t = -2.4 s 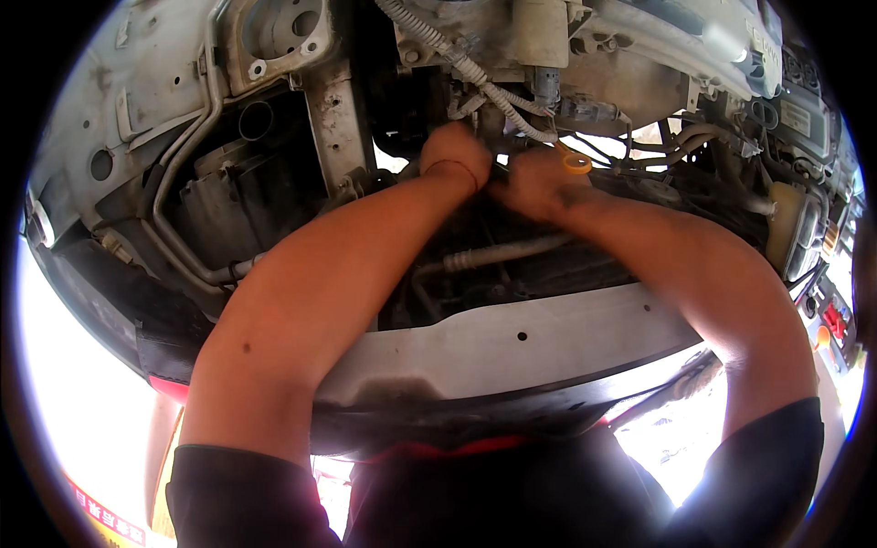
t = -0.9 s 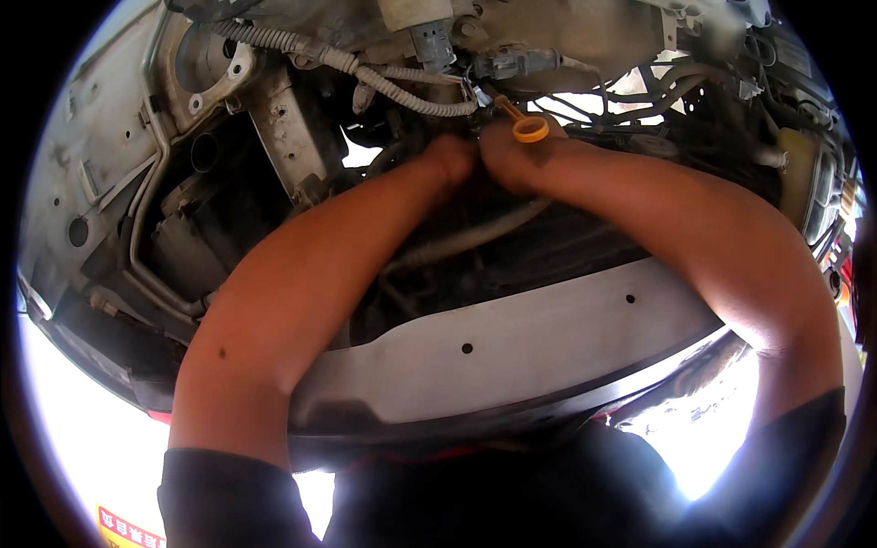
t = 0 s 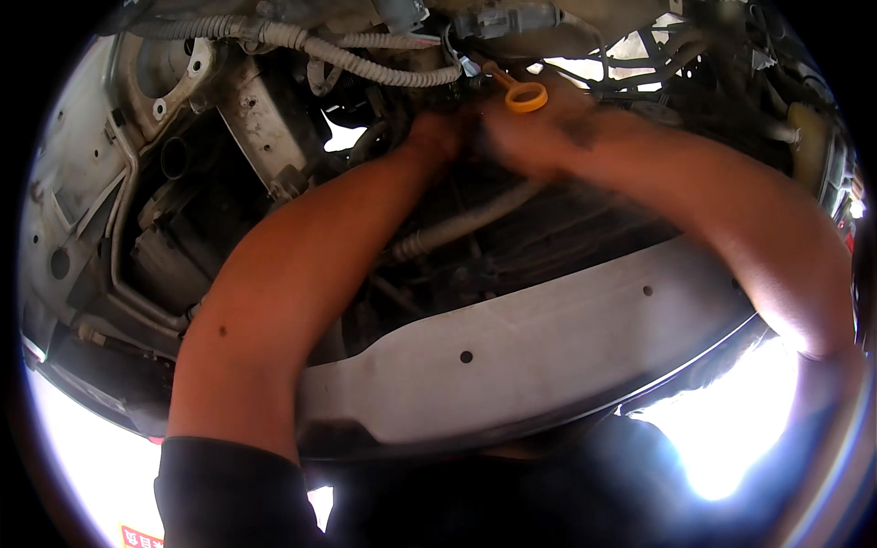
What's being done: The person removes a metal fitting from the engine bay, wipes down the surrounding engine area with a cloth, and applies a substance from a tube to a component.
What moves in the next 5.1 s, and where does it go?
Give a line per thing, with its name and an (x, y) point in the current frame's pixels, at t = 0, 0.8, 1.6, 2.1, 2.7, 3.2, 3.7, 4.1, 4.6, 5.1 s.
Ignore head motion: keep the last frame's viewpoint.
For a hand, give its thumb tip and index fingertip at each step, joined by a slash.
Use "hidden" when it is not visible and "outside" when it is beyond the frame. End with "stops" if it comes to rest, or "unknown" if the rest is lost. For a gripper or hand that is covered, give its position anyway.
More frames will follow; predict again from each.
ratchet wrench with socket extension: hidden hidden hidden hidden hidden hidden (426, 119) (428, 125) (431, 132) (435, 140)
left hand: (471, 110)/(471, 122) (447, 116)/(460, 123) (473, 126)/(478, 137) (422, 136)/(405, 142) (427, 166)/(414, 150) (425, 154)/(416, 155) (401, 162)/(395, 156) (421, 138)/(396, 139) (430, 128)/(430, 144) (447, 131)/(444, 137)
right hand: (483, 142)/(486, 119) (451, 122)/(471, 137) (455, 103)/(459, 101) (454, 104)/(453, 93) (443, 99)/(442, 107) (452, 107)/(452, 102) (445, 90)/(447, 103) (444, 123)/(451, 105) (448, 95)/(451, 90) (455, 104)/(454, 105)

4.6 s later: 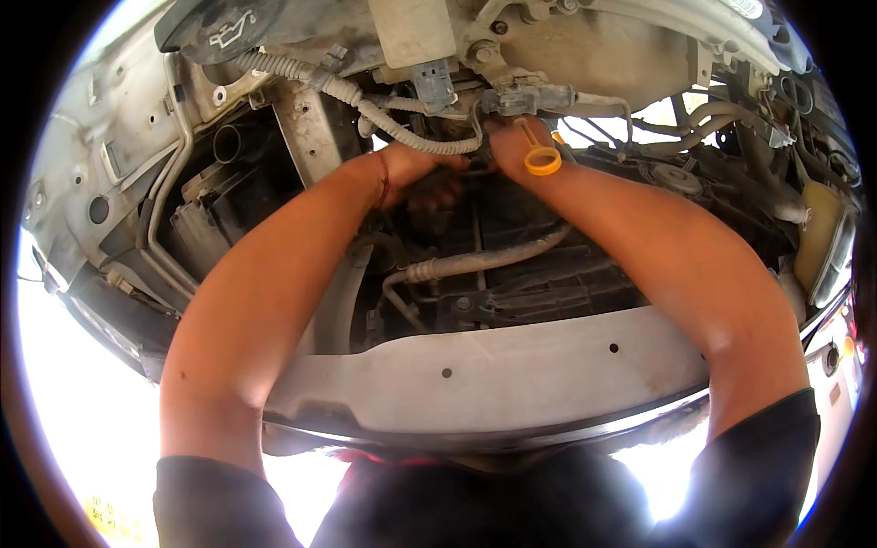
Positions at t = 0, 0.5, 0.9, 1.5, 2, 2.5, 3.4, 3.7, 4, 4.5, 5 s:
ratchet wrench with socket extension: (463, 167) (465, 176) (460, 176) (452, 176) (446, 176) (455, 195) (473, 172) (465, 179) (456, 186) (460, 185) (444, 179)
left hand: (462, 165)/(460, 179) (477, 171)/(474, 176) (499, 158)/(497, 173) (441, 182)/(435, 168) (469, 162)/(471, 176) (477, 170)/(469, 178) (452, 176)/(442, 165) (479, 166)/(464, 186) (484, 166)/(474, 174) (481, 168)/(476, 174) (478, 185)/(475, 190)
right hand: (485, 135)/(489, 130) (490, 145)/(489, 144) (487, 131)/(491, 129) (493, 147)/(496, 140) (469, 149)/(466, 159) (480, 147)/(479, 142) (485, 126)/(484, 137) (482, 138)/(480, 142) (482, 139)/(484, 145) (484, 145)/(485, 143) (487, 155)/(484, 163)

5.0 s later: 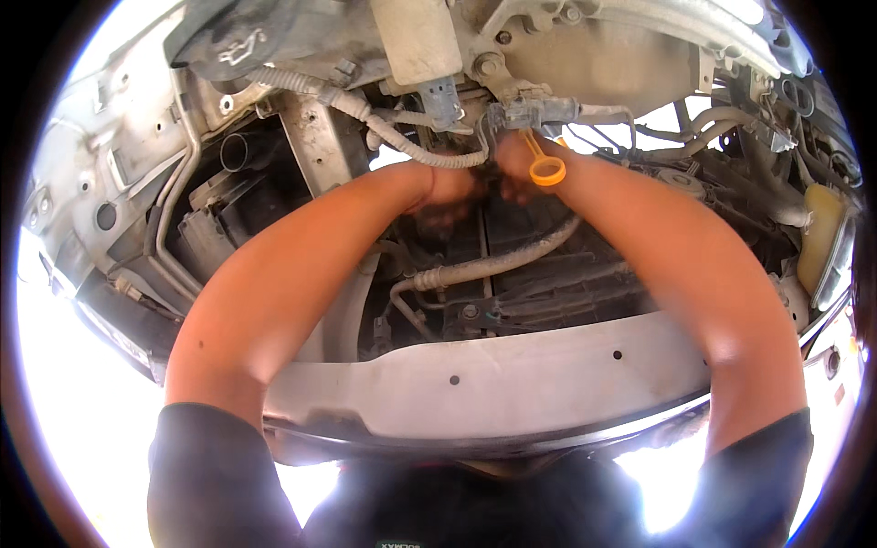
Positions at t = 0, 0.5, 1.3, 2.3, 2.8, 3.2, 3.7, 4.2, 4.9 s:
ratchet wrench with socket extension: (449, 185) (431, 179) (438, 173) (431, 181) (447, 178) (452, 176) hidden hidden (389, 199)
left hand: (483, 191)/(480, 196) (423, 193)/(422, 183) (439, 193)/(435, 183) (441, 180)/(436, 200) (445, 177)/(440, 201) (451, 180)/(448, 199) (455, 179)/(449, 185) (458, 186)/(451, 189) (356, 229)/(342, 214)
right hand: (491, 161)/(488, 168) (442, 159)/(453, 162) (449, 154)/(462, 175) (444, 157)/(453, 174) (445, 158)/(446, 173) (448, 159)/(449, 174) (457, 162)/(451, 175) (452, 155)/(457, 177) (435, 247)/(459, 215)

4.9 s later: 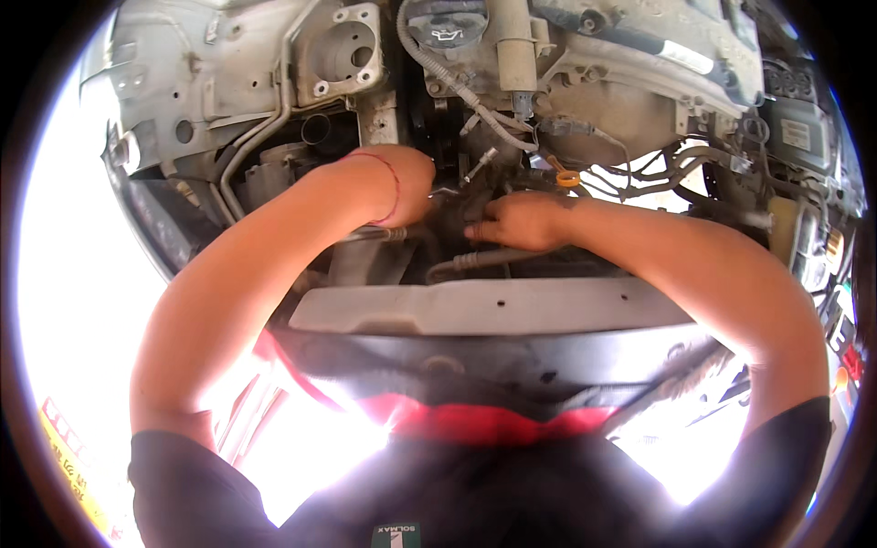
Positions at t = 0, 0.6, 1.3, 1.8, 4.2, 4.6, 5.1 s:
ratchet wrench with socket extension: (441, 192) (778, 232) hidden hidden hidden hidden hidden
left hand: (411, 209)/(398, 198) (591, 276)/(602, 171) (509, 181)/(510, 192) (503, 179)/(492, 180) (525, 207)/(524, 214) (542, 197)/(539, 198) (521, 209)/(517, 210)
right hand: (473, 234)/(490, 221) (723, 376)/(695, 209) (516, 224)/(515, 222) (523, 217)/(519, 214) (531, 233)/(533, 227) (555, 197)/(559, 198) (529, 199)/(536, 201)

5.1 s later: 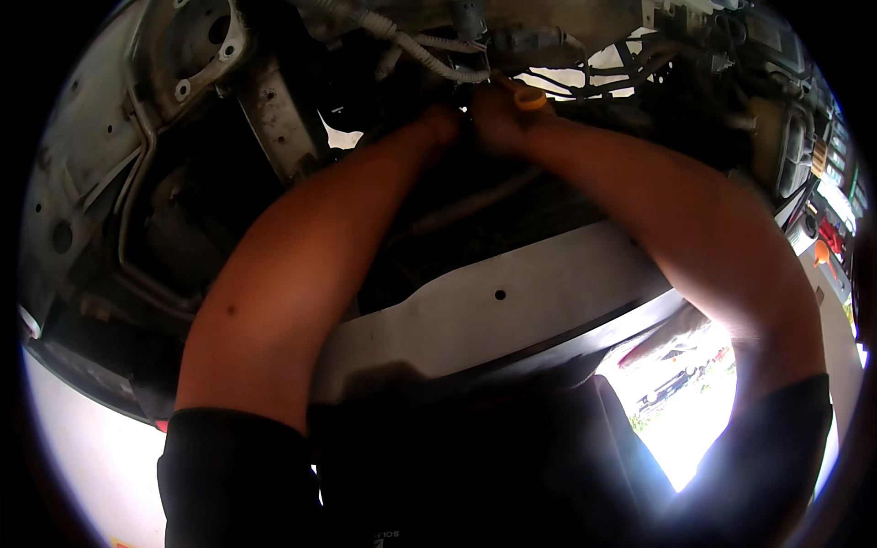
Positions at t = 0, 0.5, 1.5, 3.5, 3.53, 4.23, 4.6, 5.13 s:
ratchet wrench with socket extension: hidden hidden hidden (650, 332) (648, 337) (633, 352) stops
grey cloth rag: (691, 339) (691, 339) (691, 339) (691, 339) (691, 339) (684, 303) (671, 284) (671, 284)
left hand: (460, 130)/(455, 131) (455, 142)/(447, 139) (478, 150)/(475, 146) (407, 476)/(403, 472) (398, 477)/(390, 471) (491, 442)/(510, 414) (617, 390)/(631, 359) (695, 370)/(705, 345)
right hand: (472, 121)/(480, 122) (447, 154)/(454, 136) (513, 116)/(518, 112) (629, 358)/(638, 341) (630, 362)/(642, 346) (690, 381)/(703, 374) (767, 344)/(780, 345) (803, 168)/(810, 157)

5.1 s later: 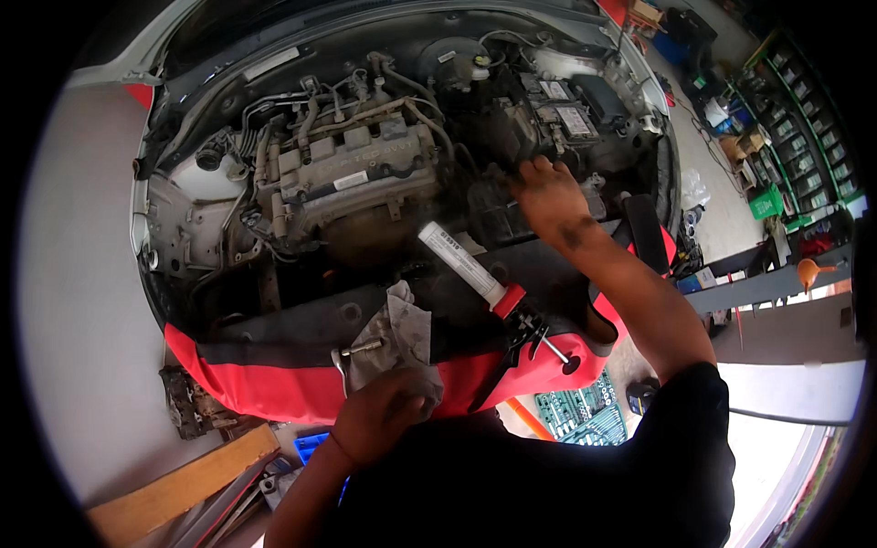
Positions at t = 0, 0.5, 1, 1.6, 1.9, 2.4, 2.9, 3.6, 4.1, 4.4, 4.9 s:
ratchet wrench with socket extension: (343, 375) (343, 375) (343, 375) (343, 375) (343, 375) (343, 375) (343, 375) (343, 375) (343, 375) (343, 375) (362, 367)
small grey nozzle tip: hidden (423, 191) (414, 215) (418, 221) (436, 225) (409, 219) (416, 219) (418, 219) (425, 214) stops
left hand: (419, 404)/(415, 374) (464, 289)/(458, 281) (473, 266)/(470, 277) (471, 266)/(470, 277) (473, 267)/(468, 277) (472, 267)/(468, 272) (474, 268)/(472, 273) (475, 268)/(474, 278) (463, 298)/(451, 279) (363, 394)/(357, 370) (258, 438)/(254, 421)
right hand: (532, 207)/(521, 192) (434, 192)/(434, 190) (430, 217)/(427, 217) (426, 228)/(442, 227) (418, 217)/(435, 222) (416, 222)/(425, 228) (421, 226)/(434, 233) (427, 210)/(442, 216) (570, 300)/(555, 306) (453, 364)/(455, 334) (365, 345)/(372, 326)

